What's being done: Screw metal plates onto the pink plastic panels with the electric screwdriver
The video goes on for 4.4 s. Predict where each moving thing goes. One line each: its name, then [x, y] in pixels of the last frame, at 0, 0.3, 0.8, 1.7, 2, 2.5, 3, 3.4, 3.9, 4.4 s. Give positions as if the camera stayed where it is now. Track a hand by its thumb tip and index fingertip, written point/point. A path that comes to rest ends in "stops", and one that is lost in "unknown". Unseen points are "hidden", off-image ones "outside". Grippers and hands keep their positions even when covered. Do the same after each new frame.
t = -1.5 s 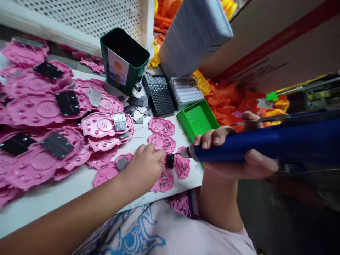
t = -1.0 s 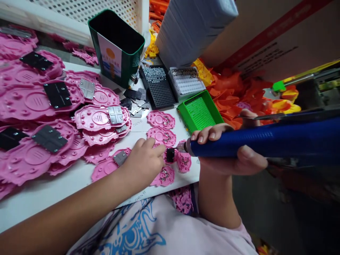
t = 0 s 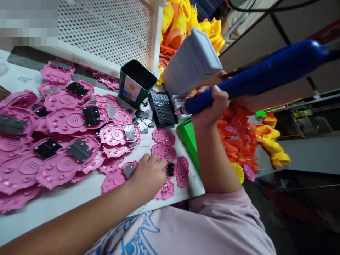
blue electric screwdriver: [255, 78] [231, 63] [225, 65] [252, 157] [252, 175] [247, 175] [240, 191] [243, 186] [277, 133] [270, 129]
left hand: [164, 175]/[159, 177] [163, 175]/[159, 178] [164, 175]/[160, 178] [164, 174]/[160, 177] [164, 176]/[160, 177] [163, 175]/[159, 177] [164, 177]/[159, 178] [164, 176]/[159, 179] [165, 174]/[166, 171] [156, 166]/[156, 167]
right hand: [216, 88]/[212, 88] [202, 72]/[202, 72] [200, 69]/[199, 72] [236, 166]/[231, 142] [240, 184]/[232, 172] [238, 184]/[231, 154] [229, 204]/[234, 172] [230, 199]/[230, 165] [251, 137]/[260, 113] [237, 136]/[248, 107]

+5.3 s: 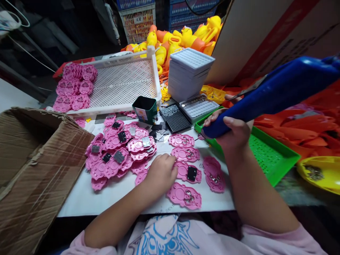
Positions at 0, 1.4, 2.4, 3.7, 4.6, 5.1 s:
blue electric screwdriver: [268, 96] [272, 94] [266, 96] [269, 97] [260, 95] [264, 92]
pink panel with black plate: [186, 172] [115, 143] stops
pink plastic panel: [184, 196] [186, 187] [186, 178] stops
small black metal plate: hidden hidden hidden hidden [163, 128] [186, 145]
left hand: [175, 168]/[176, 165] [196, 191]/[187, 163] [202, 185]/[184, 154] [154, 165]/[159, 161] [158, 125]/[164, 124] [187, 143]/[191, 139]
right hand: [224, 120]/[232, 89] [224, 115]/[225, 113] [223, 115]/[224, 113] [223, 116]/[225, 115] [223, 113]/[227, 107] [223, 113]/[227, 108]

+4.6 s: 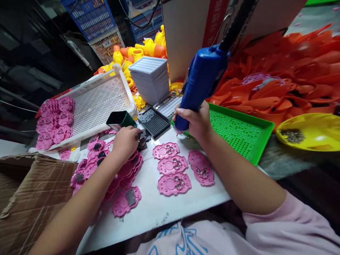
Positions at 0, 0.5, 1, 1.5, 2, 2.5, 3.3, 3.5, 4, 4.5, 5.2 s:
blue electric screwdriver: [199, 85] [200, 82] [204, 77] [202, 82] [202, 84] [201, 82] [194, 87] [196, 88] [193, 92] [187, 96] [188, 97]
small black metal plate: [141, 137] [166, 148] [165, 150] [163, 150] [165, 145] [167, 147] [169, 151] stops
left hand: [135, 136]/[142, 133] [165, 146]/[170, 140] [167, 151]/[169, 149] [161, 153]/[168, 147] [162, 144]/[163, 142] [169, 149]/[167, 146] [167, 156]/[173, 151] [171, 155]/[173, 151] [169, 152]/[171, 149] [170, 153]/[172, 151] [170, 153]/[172, 152]
right hand: [176, 110]/[181, 103] [176, 110]/[181, 103] [176, 109]/[183, 104] [175, 109]/[179, 100] [175, 109]/[180, 100] [174, 109]/[181, 103] [176, 112]/[180, 110] [177, 111]/[180, 107] [175, 108]/[182, 107] [174, 110]/[180, 110] [175, 108]/[179, 110]

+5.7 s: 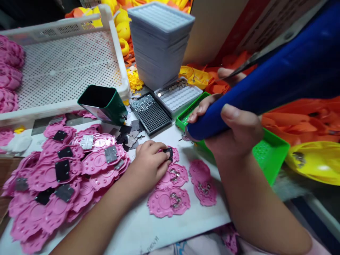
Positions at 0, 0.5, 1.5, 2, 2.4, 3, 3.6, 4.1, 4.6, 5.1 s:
blue electric screwdriver: [268, 84] [188, 9] [168, 21] outside [222, 114] [192, 122] [233, 72] [168, 33] [163, 33] hidden
right hand: [217, 112]/[219, 106] [150, 55]/[160, 59] [143, 62]/[152, 62] [165, 53]/[169, 59] [214, 117]/[209, 90] [190, 134]/[184, 111] [191, 105]/[188, 96] [146, 67]/[153, 72] [142, 67]/[150, 70] [198, 79]/[189, 74]

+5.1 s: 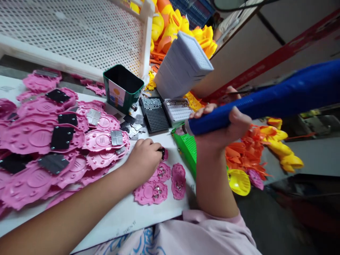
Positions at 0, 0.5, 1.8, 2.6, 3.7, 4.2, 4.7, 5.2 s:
blue electric screwdriver: [266, 101] [236, 145] [253, 130] [210, 69] [249, 127] [240, 128] [241, 128] [232, 126]
left hand: [159, 158]/[160, 160] [161, 158]/[160, 161] [160, 159]/[160, 159] [159, 158]/[163, 153] [160, 157]/[158, 149] stops
right hand: [229, 110]/[221, 103] [225, 151]/[215, 144] [217, 143]/[214, 121] [185, 77]/[183, 81] [218, 133]/[218, 111] [212, 132]/[212, 112] [214, 133]/[211, 118] [200, 133]/[199, 122]

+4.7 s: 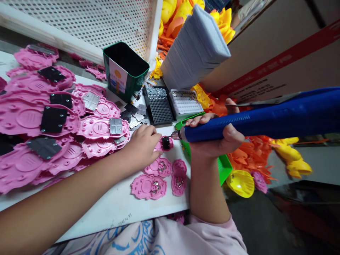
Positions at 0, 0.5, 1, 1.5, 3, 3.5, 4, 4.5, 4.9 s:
blue electric screwdriver: [263, 120] [254, 117] [283, 49] [227, 42] [251, 145] [244, 145] [238, 146] [248, 146] [264, 146]
left hand: [160, 150]/[159, 142] [158, 147]/[159, 143] [158, 150]/[159, 143] [157, 150]/[159, 143] [161, 150]/[161, 140] [161, 149]/[161, 141] [161, 150]/[161, 141] [162, 150]/[160, 143] [167, 148]/[164, 130]
right hand: [226, 125]/[225, 108] [211, 124]/[210, 113] [214, 76]/[209, 76] [192, 60]/[191, 65] [238, 147]/[245, 118] [236, 147]/[239, 119] [231, 150]/[225, 135] [229, 152]/[220, 140] [255, 146]/[255, 132]

